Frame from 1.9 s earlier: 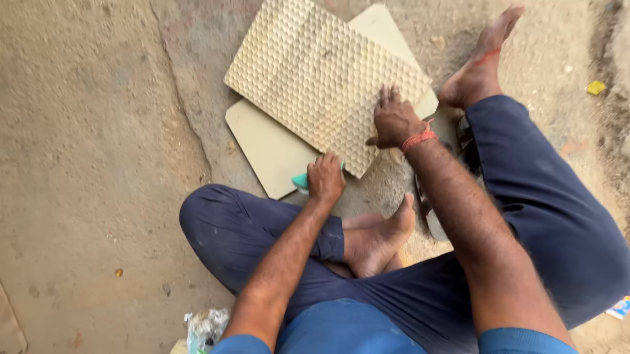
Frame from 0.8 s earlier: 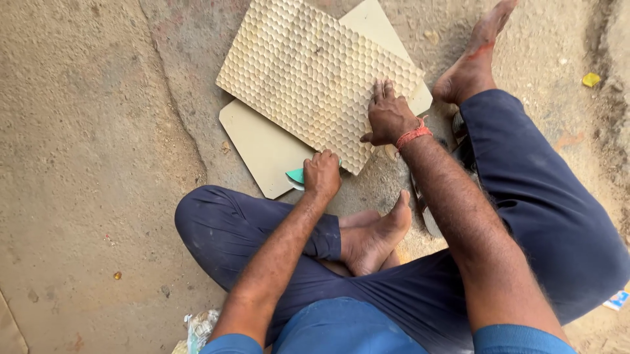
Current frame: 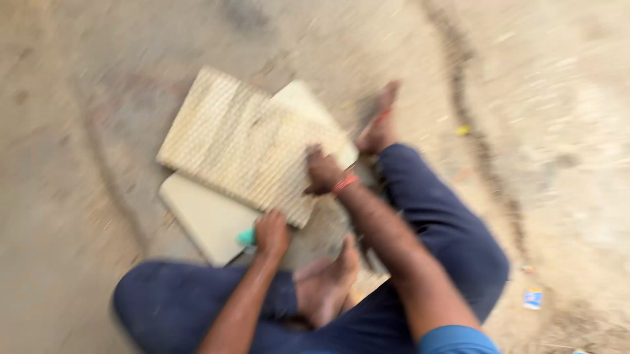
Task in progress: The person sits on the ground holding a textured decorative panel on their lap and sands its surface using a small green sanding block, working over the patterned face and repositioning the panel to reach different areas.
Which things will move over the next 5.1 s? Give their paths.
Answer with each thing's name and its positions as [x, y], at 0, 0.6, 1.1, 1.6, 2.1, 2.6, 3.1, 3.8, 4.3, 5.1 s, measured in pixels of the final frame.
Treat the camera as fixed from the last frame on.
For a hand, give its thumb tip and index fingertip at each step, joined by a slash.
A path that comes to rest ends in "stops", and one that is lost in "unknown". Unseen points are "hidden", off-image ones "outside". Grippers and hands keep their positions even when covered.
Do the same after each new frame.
honeycomb-textured cream panel: [252, 146] [247, 149] [246, 150] [248, 147] [248, 147] [249, 147] [255, 132] [287, 153] [292, 154] [291, 156]
green sanding block: [250, 237] [254, 230] [254, 229] [255, 224] [253, 225] [256, 226] [261, 232] [283, 237] stops
left hand: [282, 224]/[283, 221] [284, 219]/[284, 207] [283, 215]/[285, 209] [282, 213]/[284, 206] [281, 214]/[283, 206] [284, 216]/[288, 209] [290, 237]/[290, 226] [310, 223]/[311, 220] [309, 225]/[313, 221] [314, 226]/[317, 222]
right hand: [306, 195]/[313, 147] [306, 194]/[310, 153] [305, 192]/[307, 150] [306, 191]/[308, 150] [304, 191]/[307, 151] [306, 190]/[307, 150] [311, 185]/[312, 145] [333, 200]/[338, 164] stops

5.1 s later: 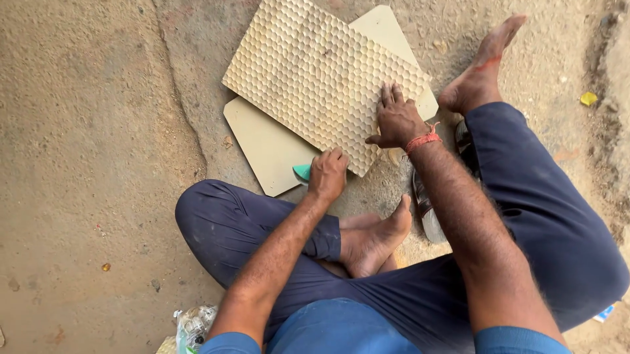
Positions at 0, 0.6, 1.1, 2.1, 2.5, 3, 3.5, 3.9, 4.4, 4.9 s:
green sanding block: [305, 172] [311, 169] [317, 171] [314, 180] [317, 185] [291, 167] [293, 165] [276, 153] [277, 154] [284, 163]
left hand: [339, 166]/[343, 162] [348, 164]/[350, 162] [352, 169]/[357, 166] [343, 191]/[351, 188] [351, 196]/[357, 191] [324, 164]/[327, 163] [326, 170]/[336, 155] [306, 155]/[313, 154] [311, 159]/[321, 145] [320, 163]/[326, 153]
right hand: [370, 146]/[383, 101] [371, 143]/[386, 97] [370, 142]/[385, 94] [368, 142]/[382, 95] [366, 144]/[381, 98] [358, 154]/[360, 115] [340, 147]/[351, 112] [360, 141]/[368, 107] [346, 146]/[364, 116] [362, 137]/[376, 105]

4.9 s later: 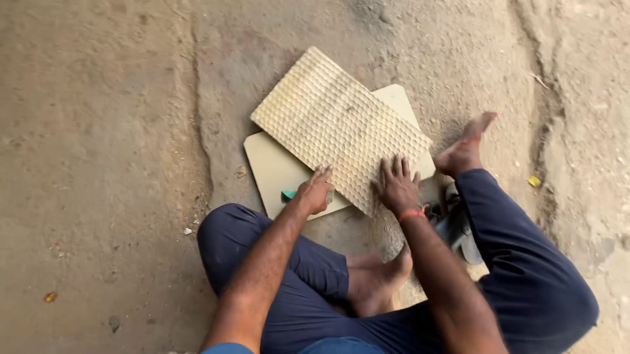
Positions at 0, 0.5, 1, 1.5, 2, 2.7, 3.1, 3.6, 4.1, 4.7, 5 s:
honeycomb-textured cream panel: [341, 131] [338, 127] [340, 127] [338, 124] [343, 124] [339, 120] [341, 113] [340, 132] [345, 117] stops
green sanding block: [291, 195] [292, 193] [289, 192] [292, 191] [293, 189] [292, 188] [291, 178] [293, 192] [294, 180] stops
left hand: [325, 200]/[331, 193] [324, 201]/[329, 196] [323, 199]/[327, 194] [327, 197]/[331, 191] [326, 193]/[332, 187] [327, 191]/[331, 187] [327, 185]/[329, 180] [328, 193]/[331, 179] [330, 188]/[336, 176] [329, 186]/[333, 178] [326, 183]/[330, 176]
right hand: [371, 182]/[385, 158] [353, 196]/[364, 174] [377, 151]/[390, 133] [345, 200]/[361, 176] [357, 171]/[377, 154] [368, 170]/[388, 150] [364, 169]/[386, 150] [364, 187]/[384, 168] [353, 197]/[369, 172] [342, 204]/[367, 184] [360, 177]/[376, 158]

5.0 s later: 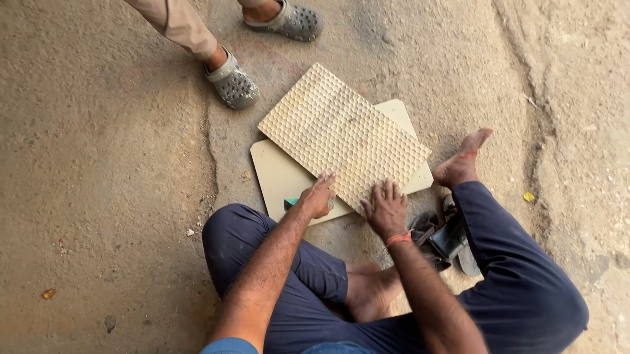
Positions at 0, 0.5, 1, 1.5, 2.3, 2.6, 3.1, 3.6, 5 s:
green sanding block: [293, 203] [291, 200] [292, 205] [293, 199] hidden hidden hidden [317, 196] [321, 197]
left hand: [328, 208]/[332, 201] [325, 206]/[332, 198] [329, 211]/[332, 206] [329, 205]/[333, 196] [329, 199]/[336, 189] [328, 194]/[335, 182] [333, 201]/[338, 185] [320, 170]/[316, 167] [308, 173]/[306, 169]
right hand: [363, 200]/[378, 181] [380, 159]/[394, 138] [366, 190]/[372, 168] [353, 217]/[376, 190] [330, 254]/[334, 229] [373, 205]/[397, 198] [373, 186]/[390, 166] [418, 178]/[403, 184] [413, 117]/[410, 81]

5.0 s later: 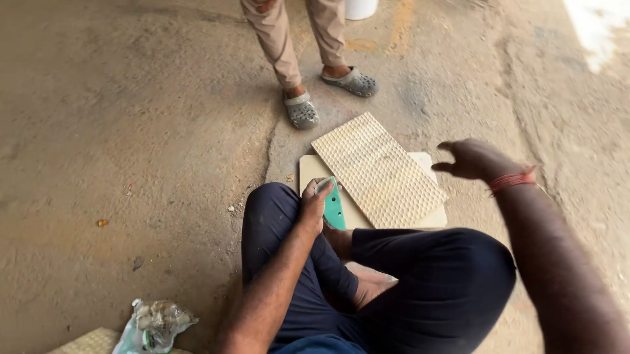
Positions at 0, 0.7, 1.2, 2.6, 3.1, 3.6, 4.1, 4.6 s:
honeycomb-textured cream panel: [378, 172] [378, 172] [378, 172] [378, 172] [365, 149] [366, 170] [373, 169] [359, 167]
green sanding block: [333, 205] [355, 201] [362, 190] [357, 206] [350, 201] [429, 207] [433, 195] [423, 193]
left hand: [332, 180]/[331, 178] [348, 183]/[351, 185] [356, 234]/[340, 230] [332, 219]/[331, 210] [330, 199]/[338, 186] [337, 177]/[340, 153] [329, 160]/[310, 133] [341, 166]/[335, 133]
right hand: [432, 169]/[439, 145] [353, 223]/[360, 179] [367, 205]/[366, 182] [365, 219]/[361, 206] [361, 208]/[359, 202] [423, 205]/[434, 202] [429, 197]/[437, 192] [419, 193]/[426, 188]

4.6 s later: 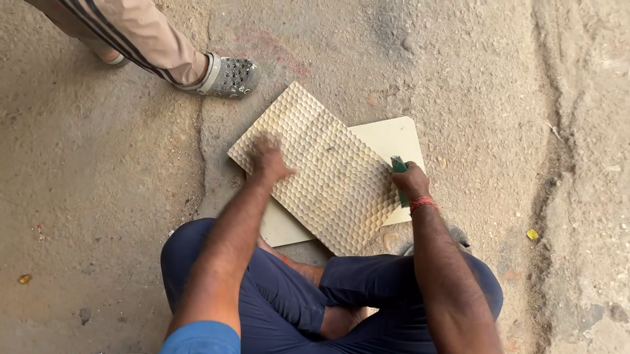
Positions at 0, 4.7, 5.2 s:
honeycomb-textured cream panel: [318, 169] [321, 183] [321, 183]
left hand: [297, 172]/[277, 133] [291, 253]/[275, 244] [301, 270]/[288, 263]

